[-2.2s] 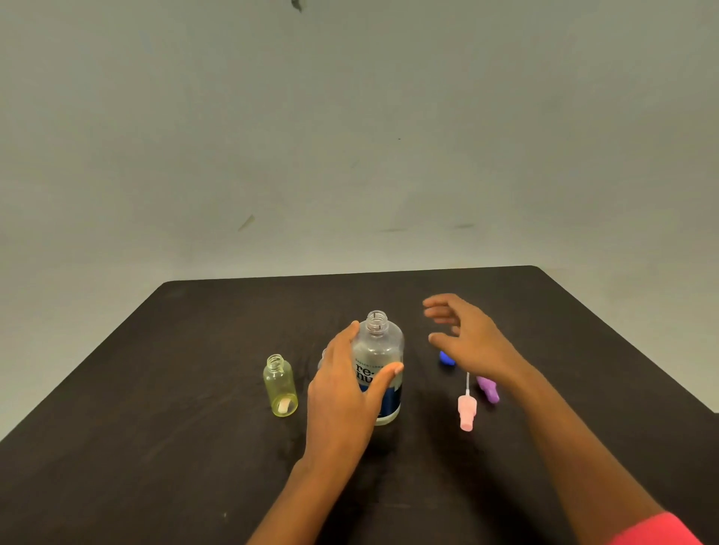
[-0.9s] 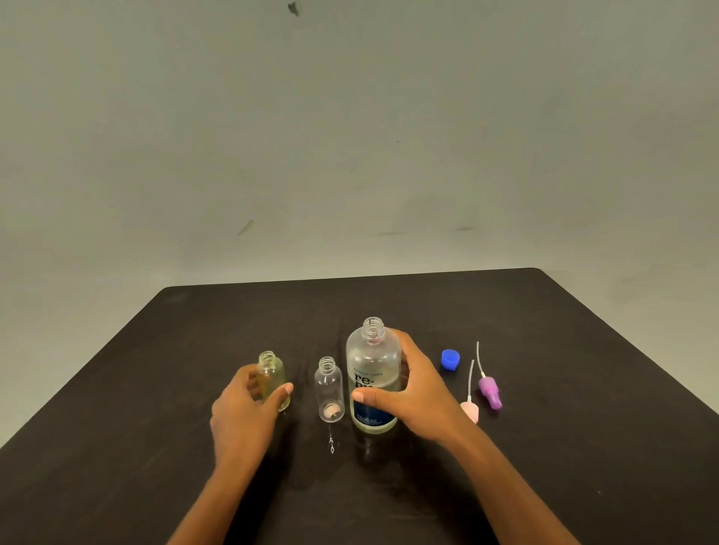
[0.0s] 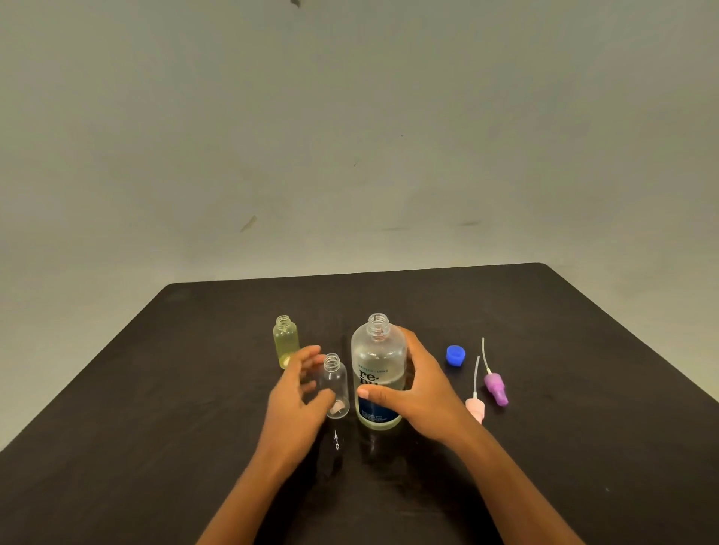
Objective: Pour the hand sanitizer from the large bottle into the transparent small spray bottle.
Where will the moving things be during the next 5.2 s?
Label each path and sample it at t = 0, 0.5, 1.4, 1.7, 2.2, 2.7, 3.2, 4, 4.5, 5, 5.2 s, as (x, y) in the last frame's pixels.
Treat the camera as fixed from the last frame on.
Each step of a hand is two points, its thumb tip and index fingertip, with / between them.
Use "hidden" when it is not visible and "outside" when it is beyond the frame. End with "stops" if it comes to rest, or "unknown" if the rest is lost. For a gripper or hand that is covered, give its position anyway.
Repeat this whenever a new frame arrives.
large clear sanitizer bottle with blue label: (380, 372) (386, 361) (401, 355) (410, 356) (417, 353) (419, 350) (422, 349) stops
small transparent spray bottle: (334, 387) (321, 381) (325, 367) (325, 370) (329, 371) (330, 372) (332, 375) stops
left hand: (332, 397)/(327, 351) (342, 389)/(327, 354) (349, 382)/(333, 346) (347, 384)/(332, 347) (351, 383)/(336, 349) (353, 386)/(337, 352) (356, 388)/(339, 354) stops
right hand: (358, 393)/(374, 330) (362, 384)/(384, 322) (386, 377)/(394, 320) (393, 382)/(392, 323) (404, 378)/(395, 320) (407, 375)/(396, 317) (409, 375)/(398, 315) (410, 372)/(399, 313) (412, 370)/(400, 313) stops

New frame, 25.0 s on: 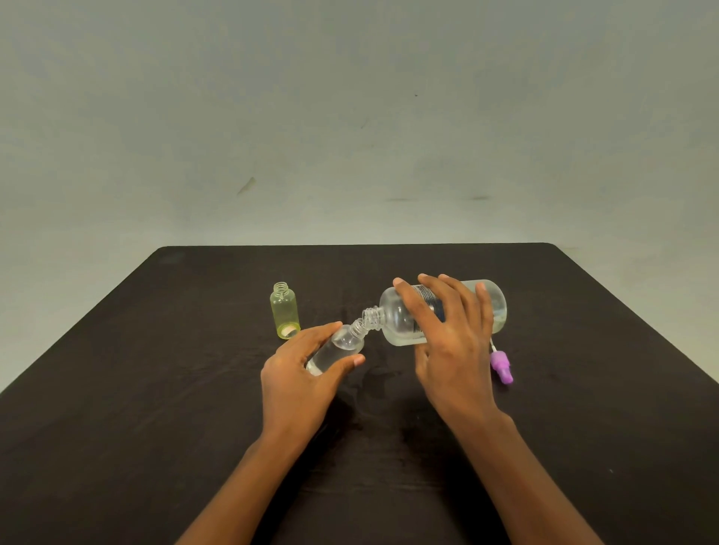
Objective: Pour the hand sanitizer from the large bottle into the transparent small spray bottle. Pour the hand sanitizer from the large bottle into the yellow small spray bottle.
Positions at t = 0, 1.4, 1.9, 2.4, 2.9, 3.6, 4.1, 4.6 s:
small transparent spray bottle: (337, 349) (337, 349) (337, 349) (317, 333) (219, 327) (228, 333) stops
left hand: (362, 359)/(345, 322) (362, 358)/(346, 322) (362, 359)/(343, 323) (335, 338)/(315, 309) (231, 314)/(207, 306) (239, 308)/(183, 307) (320, 307)/(272, 261) (299, 314)/(272, 289)
right hand: (430, 333)/(404, 275) (431, 334)/(404, 276) (429, 334)/(406, 274) (407, 338)/(411, 277) stops

